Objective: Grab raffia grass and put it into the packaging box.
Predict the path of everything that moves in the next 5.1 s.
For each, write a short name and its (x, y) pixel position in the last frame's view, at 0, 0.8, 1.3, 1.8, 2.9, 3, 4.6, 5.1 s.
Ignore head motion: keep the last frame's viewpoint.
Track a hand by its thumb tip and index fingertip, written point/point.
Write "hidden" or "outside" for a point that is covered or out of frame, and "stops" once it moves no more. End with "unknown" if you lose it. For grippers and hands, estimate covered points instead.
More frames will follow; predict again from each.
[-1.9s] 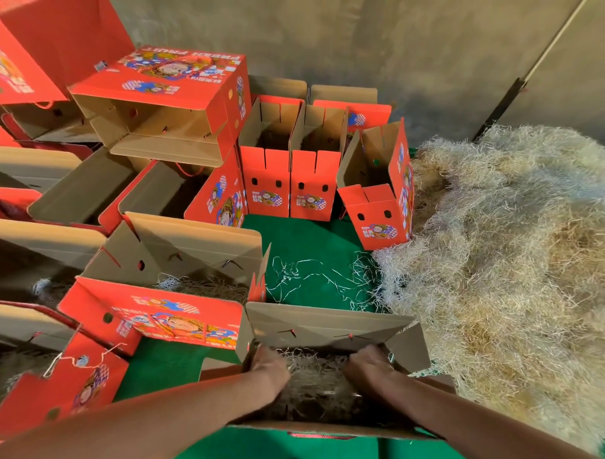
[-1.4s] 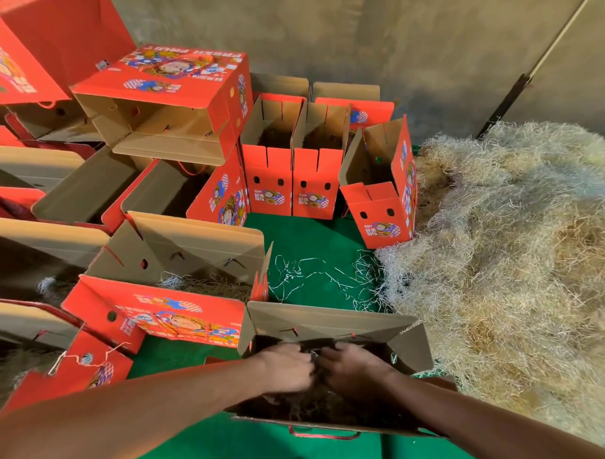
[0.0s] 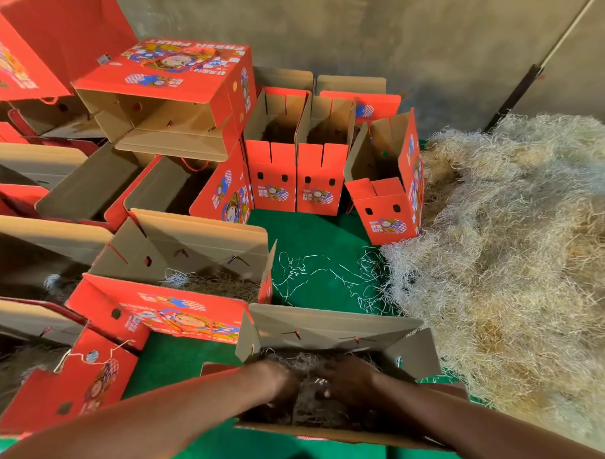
tan raffia grass bunch: (310, 390) (325, 392) (319, 391) stops
left hand: (283, 396)/(287, 385) (297, 369)/(304, 366) (291, 365)/(290, 364) (278, 362)/(286, 356) (291, 369)/(290, 366) (287, 370)/(286, 373) (298, 361)/(304, 354) (267, 378)/(291, 364)
right hand: (329, 393)/(324, 385) (345, 394)/(342, 379) (352, 395)/(348, 390) (357, 387)/(355, 377) (338, 379)/(343, 373) (333, 387)/(332, 380) (344, 400)/(359, 389) (355, 404)/(341, 364)

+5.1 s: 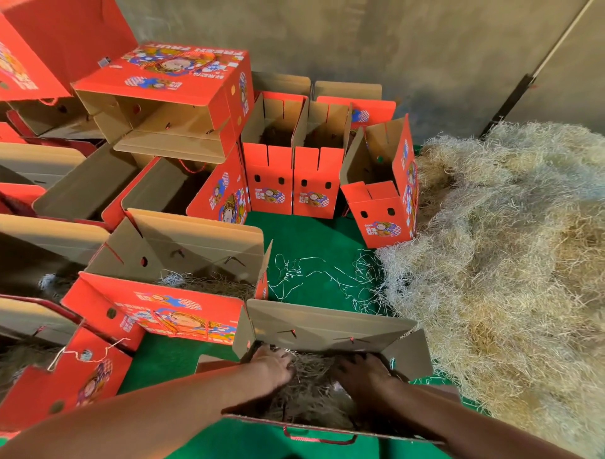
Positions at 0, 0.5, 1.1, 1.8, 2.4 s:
left hand: (261, 378)/(285, 364) (299, 384)/(299, 382) (302, 369)/(301, 366) (299, 369)/(297, 362) (294, 366)/(291, 357)
right hand: (348, 404)/(335, 364) (320, 370)/(322, 356) (343, 381)/(344, 373) (334, 375)/(331, 369) (325, 379)/(317, 369)

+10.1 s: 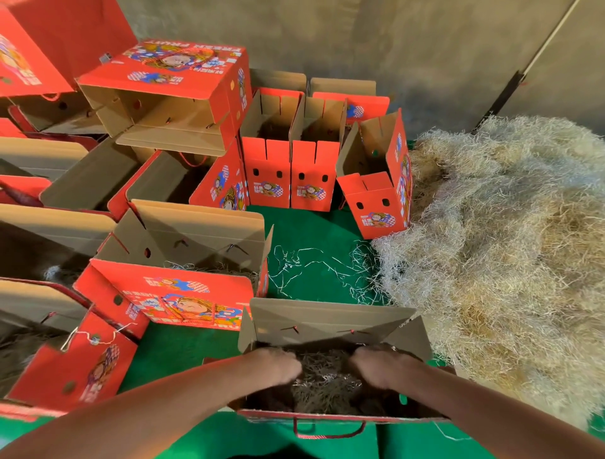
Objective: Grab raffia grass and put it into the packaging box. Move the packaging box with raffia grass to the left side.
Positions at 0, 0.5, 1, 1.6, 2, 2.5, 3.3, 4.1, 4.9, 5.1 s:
red cardboard fruit box: (333, 367) (333, 367) (333, 367) (309, 375) (252, 371) (146, 353) (88, 342) (200, 280) stops
tan raffia grass bunch: (324, 380) (304, 376) stops
left hand: (280, 371)/(277, 378) (299, 334)/(316, 332) (265, 331)/(277, 309) (215, 347)/(219, 322) (171, 345)/(170, 317) (195, 312)/(197, 292) (240, 279)/(245, 280) (339, 184)/(349, 167) (374, 174)/(373, 180) (382, 165)/(381, 171)
right hand: (368, 370)/(359, 369) (368, 328)/(358, 329) (422, 322)/(425, 307) (407, 335)/(394, 354) (352, 338)/(345, 363) (266, 323)/(264, 352) (256, 297)/(245, 332) (380, 163)/(381, 159) (422, 162)/(411, 156) (429, 164)/(417, 162)

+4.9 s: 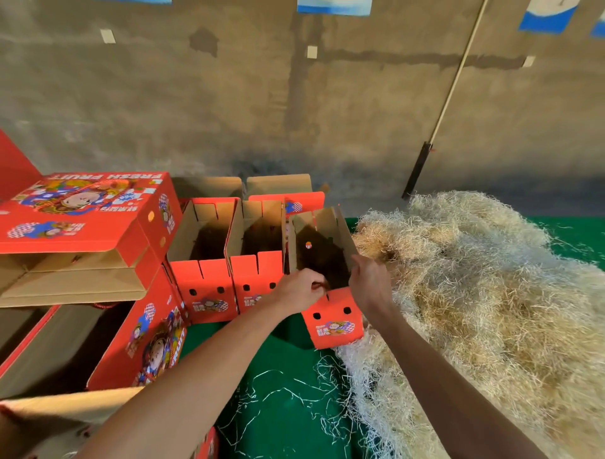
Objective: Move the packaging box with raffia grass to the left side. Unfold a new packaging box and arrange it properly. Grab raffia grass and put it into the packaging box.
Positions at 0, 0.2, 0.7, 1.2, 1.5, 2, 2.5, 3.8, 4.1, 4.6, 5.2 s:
red cardboard fruit box: (326, 276) (325, 294) (325, 386) outside outside outside outside hidden hidden outside outside
whitish raffia grass bunch: hidden hidden hidden hidden hidden hidden hidden (358, 343) (353, 338) (317, 316) (294, 427)
left hand: (321, 289)/(320, 297) (325, 288)/(326, 291) (279, 312)/(304, 314) (315, 436)/(313, 421) outside outside outside (324, 324)/(324, 326) (319, 328)/(320, 329) (258, 300)/(263, 308) (286, 407)/(260, 350)
right hand: (367, 270)/(355, 262) (374, 278)/(361, 275) (384, 343)/(371, 312) (415, 359)/(412, 346) (404, 384)/(398, 380) (371, 455)/(361, 454) outside (346, 364)/(348, 326) (357, 351)/(352, 337) (327, 306)/(333, 315) (325, 378)/(324, 375)

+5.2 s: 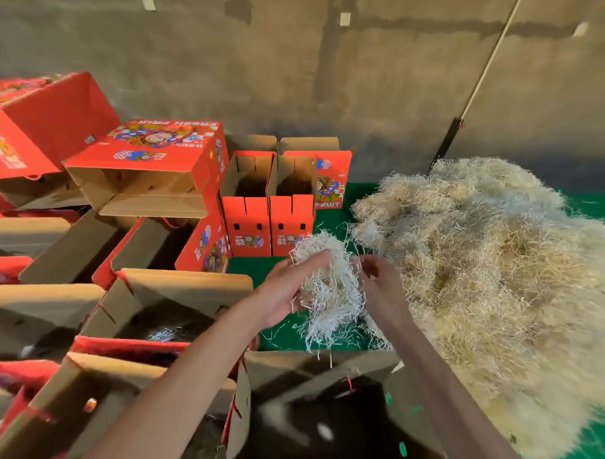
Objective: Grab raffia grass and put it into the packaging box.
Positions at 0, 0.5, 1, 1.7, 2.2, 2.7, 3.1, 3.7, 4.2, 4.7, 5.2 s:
whitish raffia grass bunch: (328, 289) (332, 387) (326, 405) (332, 363) (330, 352) (349, 348) (344, 340) (323, 364) (292, 340) (318, 343) (327, 369)
left hand: (329, 253)/(302, 249) (327, 354)/(302, 357) (329, 404)/(306, 355) (253, 344)/(252, 328) (310, 334)/(315, 329) (256, 336)/(254, 325) (292, 338)/(294, 300) (316, 346)/(307, 332) (246, 326)/(254, 320) (254, 340)/(256, 311) (307, 339)/(308, 331)
right hand: (352, 258)/(350, 263) (353, 367)/(353, 375) (347, 404)/(346, 382) (430, 351)/(431, 350) (339, 360)/(357, 319) (394, 347)/(394, 329) (399, 318)/(380, 311) (343, 336)/(337, 334) (404, 318)/(387, 330) (399, 338)/(386, 331) (371, 348)/(362, 318)

